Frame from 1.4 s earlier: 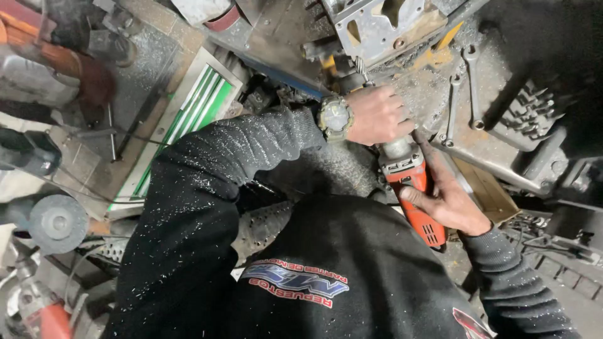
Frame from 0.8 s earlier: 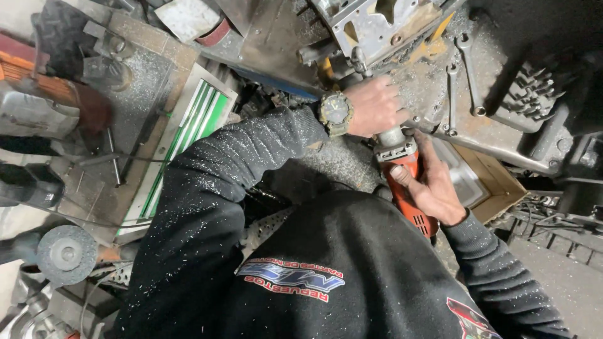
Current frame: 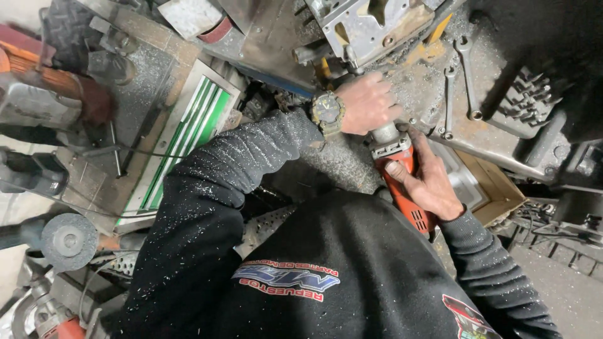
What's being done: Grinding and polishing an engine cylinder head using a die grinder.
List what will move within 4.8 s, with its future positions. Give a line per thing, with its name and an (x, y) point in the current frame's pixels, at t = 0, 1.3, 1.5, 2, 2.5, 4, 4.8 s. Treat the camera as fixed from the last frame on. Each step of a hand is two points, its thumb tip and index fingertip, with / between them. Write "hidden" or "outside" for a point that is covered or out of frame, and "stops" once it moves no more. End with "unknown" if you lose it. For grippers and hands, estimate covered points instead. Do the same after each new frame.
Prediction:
orange die grinder: (391, 153) (385, 154) (382, 156) (373, 159) (363, 153) (317, 152) (322, 149)
left hand: (376, 111)/(388, 107) (384, 108)/(388, 109) (378, 109)/(389, 111) (384, 112)/(384, 115) (382, 108)/(377, 114) (293, 148)/(313, 161) (295, 147)/(309, 144)
right hand: (386, 163)/(401, 127) (377, 166)/(398, 130) (375, 167)/(396, 133) (362, 168)/(389, 136) (350, 163)/(377, 137) (338, 109)/(342, 116) (345, 107)/(346, 115)

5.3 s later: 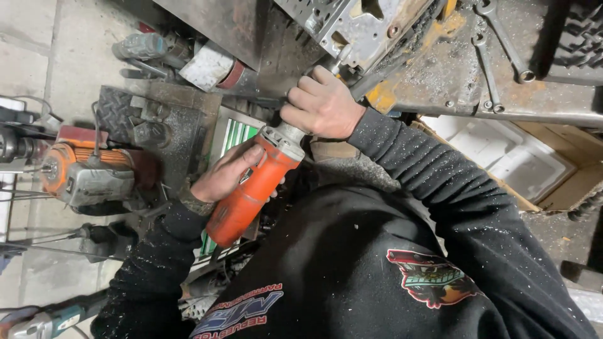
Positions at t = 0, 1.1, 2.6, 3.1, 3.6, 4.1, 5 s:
orange die grinder: (279, 151) (276, 150) (285, 151) (286, 151) (290, 154) (305, 165) (344, 167)
left hand: (261, 150)/(262, 175) (253, 147)/(276, 161) (271, 153)/(274, 180) (267, 152)/(282, 158) (269, 156)/(280, 166) (285, 170)/(305, 170) (331, 176)/(338, 189)
right hand: (282, 104)/(292, 108) (287, 95)/(299, 107) (291, 104)/(303, 111) (293, 101)/(306, 108) (292, 104)/(309, 112) (294, 125)/(312, 125) (318, 131)/(339, 131)

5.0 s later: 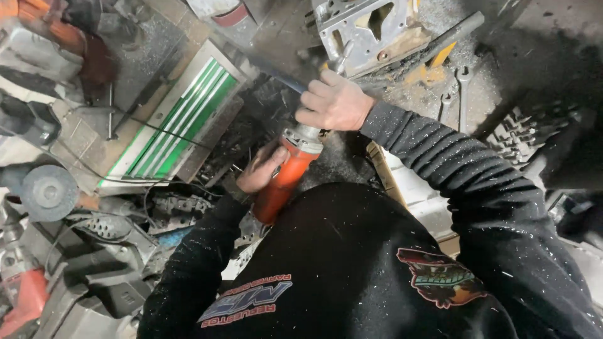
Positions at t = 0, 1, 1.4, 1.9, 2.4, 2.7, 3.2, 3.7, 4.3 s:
orange die grinder: (301, 146) (299, 144) (298, 140) (295, 132) (296, 125) (297, 120) (294, 121) (288, 115) (293, 103)
left hand: (285, 151)/(286, 166) (280, 151)/(280, 166) (279, 146)/(277, 162) (277, 136)/(273, 155) (275, 122)/(292, 131) (283, 115)/(273, 141) (274, 114)/(290, 130) (269, 112)/(276, 119) (285, 93)/(276, 122)
right hand: (292, 102)/(310, 111) (287, 103)/(306, 108) (292, 96)/(307, 104) (295, 85)/(310, 98) (301, 78)/(313, 92) (305, 75)/(317, 88) (309, 80)/(314, 82) (305, 74)/(311, 76) (310, 56)/(316, 68)

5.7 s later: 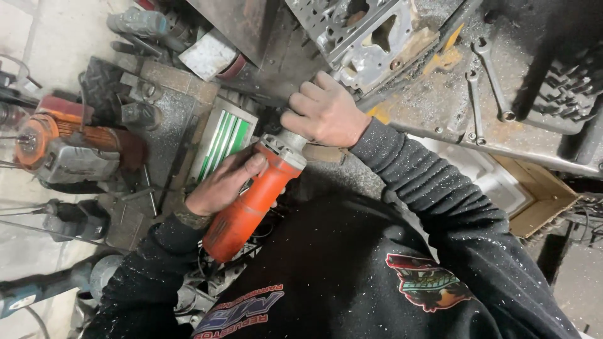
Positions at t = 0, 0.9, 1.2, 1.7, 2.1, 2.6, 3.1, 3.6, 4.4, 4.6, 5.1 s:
left hand: (259, 160)/(257, 181) (264, 160)/(266, 179) (264, 159)/(259, 186) (259, 164)/(257, 187) (266, 163)/(262, 187) (267, 162)/(265, 188) (265, 158)/(261, 180) (268, 156)/(263, 179) (265, 161)/(262, 184) (268, 160)/(263, 185) (275, 157)/(268, 180)
right hand: (285, 110)/(296, 117) (285, 111)/(299, 118) (282, 112)/(299, 119) (283, 114)/(302, 124) (287, 114)/(303, 123) (288, 111)/(303, 122) (294, 112)/(307, 121) (297, 115)/(309, 120) (296, 113)/(308, 122) (297, 114)/(308, 121) (300, 112)/(311, 116)

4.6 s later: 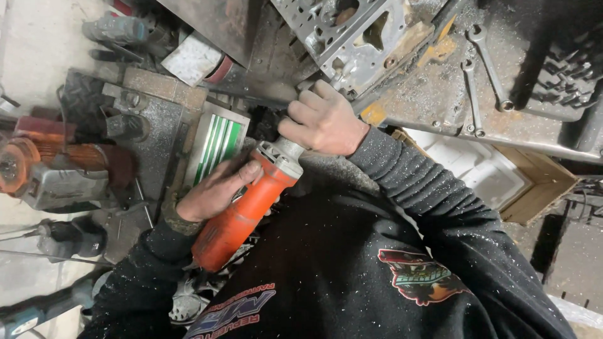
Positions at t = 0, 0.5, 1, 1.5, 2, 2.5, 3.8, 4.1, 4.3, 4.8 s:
left hand: (257, 166)/(255, 191) (263, 163)/(258, 186) (257, 169)/(254, 193) (260, 171)/(259, 194) (260, 173)/(257, 195) (265, 176)/(284, 174) (264, 176)/(283, 171) (264, 173)/(280, 172) (260, 174)/(280, 169) (264, 175)/(285, 173)
right hand: (282, 120)/(294, 125) (284, 117)/(298, 120) (285, 121)/(298, 128) (284, 122)/(299, 131) (279, 126)/(296, 133) stops

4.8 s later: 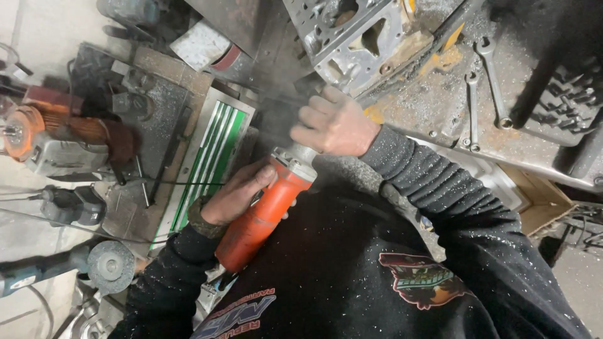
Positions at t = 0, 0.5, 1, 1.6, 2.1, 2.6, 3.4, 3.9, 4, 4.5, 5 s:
left hand: (271, 170)/(291, 169) (266, 170)/(285, 171) (264, 171)/(286, 170) (265, 170)/(286, 175) (257, 171)/(273, 186) (260, 170)/(261, 187) (266, 169)/(286, 178) (272, 171)/(266, 192) (269, 166)/(282, 185) (270, 166)/(272, 185) (275, 173)/(268, 197)

